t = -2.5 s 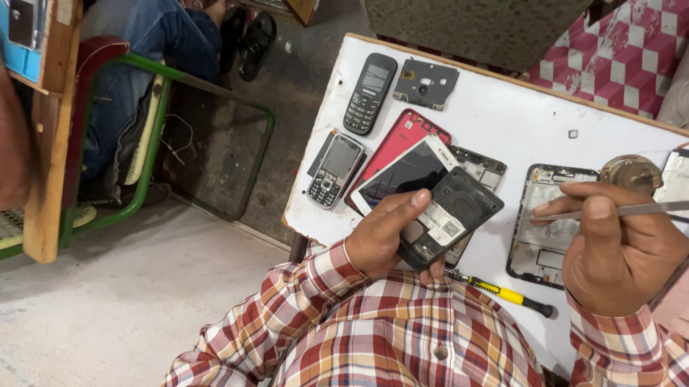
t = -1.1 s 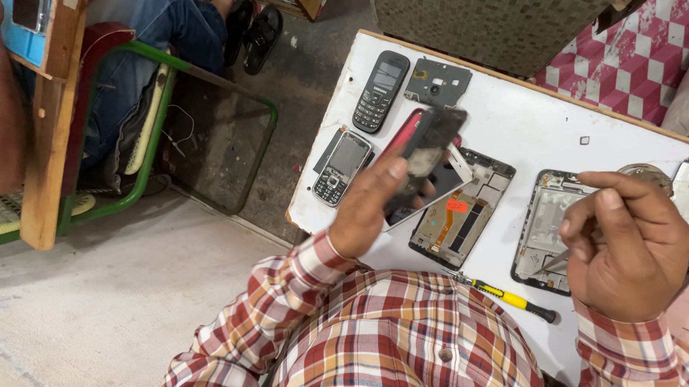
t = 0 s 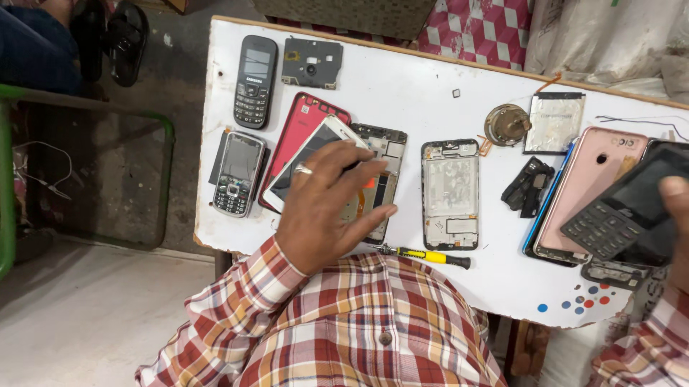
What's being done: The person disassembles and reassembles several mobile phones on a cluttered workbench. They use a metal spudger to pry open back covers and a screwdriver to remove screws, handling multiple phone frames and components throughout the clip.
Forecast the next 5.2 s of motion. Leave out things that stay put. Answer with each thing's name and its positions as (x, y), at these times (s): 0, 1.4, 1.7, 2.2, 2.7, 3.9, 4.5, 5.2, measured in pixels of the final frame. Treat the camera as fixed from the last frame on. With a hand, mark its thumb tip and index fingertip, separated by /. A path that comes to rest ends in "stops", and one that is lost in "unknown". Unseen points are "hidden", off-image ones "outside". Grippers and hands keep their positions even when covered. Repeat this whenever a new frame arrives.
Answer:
flat metal spudger: hidden hidden hidden (469, 269) (464, 299) (421, 274) stops
silver phone frame with black rim: (450, 195) (434, 209) (385, 238) (363, 237) (353, 239) (307, 183) (319, 189) (336, 211)
yellow and black screwdriver: (428, 256) (428, 256) (428, 256) (428, 256) (428, 256) (428, 256) (439, 259) (525, 239)
large black keypad phone: (630, 203) (549, 250) stops
left hand: (393, 213)/(383, 164) (397, 244)/(397, 203) (403, 236)/(424, 206) (383, 212)/(401, 216) (376, 215)/(401, 201) (342, 188)/(341, 153) (347, 194)/(344, 149) (358, 211)/(347, 150)
right hand: (660, 192)/(676, 171) (449, 235)/(479, 191) (426, 259)/(457, 209) (549, 266)/(548, 250) (495, 251)/(475, 233) (473, 263)/(464, 239) (452, 275)/(459, 257) (552, 252)/(550, 246)

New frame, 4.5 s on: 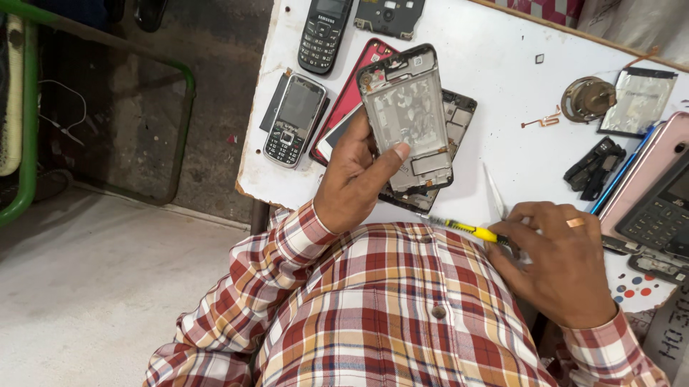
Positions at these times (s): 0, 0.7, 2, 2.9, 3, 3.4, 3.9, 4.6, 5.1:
silver phone frame with black rim: (407, 119) (420, 146) (448, 195) (443, 197) (445, 199) (452, 200) (441, 211) stops
yellow and black screwdriver: (479, 232) (587, 214) (613, 243) (600, 193) (594, 183) (616, 193) (558, 261) (566, 265) (562, 260)
left hand: (401, 150)/(400, 101) (410, 169)/(402, 103) (424, 211)/(446, 157) (426, 212)/(442, 166) (428, 211)/(443, 169) (431, 216)/(446, 158) (421, 180)/(449, 167) (425, 191)/(441, 185) (427, 190)/(441, 181)
right hand: (492, 249)/(500, 231) (614, 228)/(609, 222) (636, 267)/(646, 246) (635, 220)/(623, 199) (637, 199)/(615, 193) (653, 223)/(624, 208) (560, 260)/(588, 245) (577, 273)/(600, 259) (570, 272)/(597, 265)

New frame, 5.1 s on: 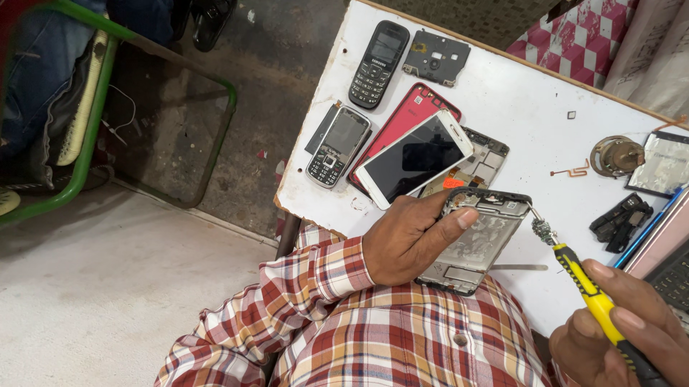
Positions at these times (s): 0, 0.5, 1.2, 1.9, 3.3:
silver phone frame with black rim: (474, 241) (484, 249) (487, 248) (479, 244) (484, 242)
yellow and black screwdriver: (594, 298) (652, 291) (651, 260) (571, 293) (542, 288)
left hand: (466, 215)/(477, 209) (479, 237)/(488, 223) (484, 229)/(490, 220) (481, 224)/(487, 218) (484, 235)/(491, 207)
right hand: (597, 314)/(626, 309) (632, 304)/(635, 280) (664, 278)/(643, 271) (567, 294)/(609, 292) (518, 300)/(556, 286)

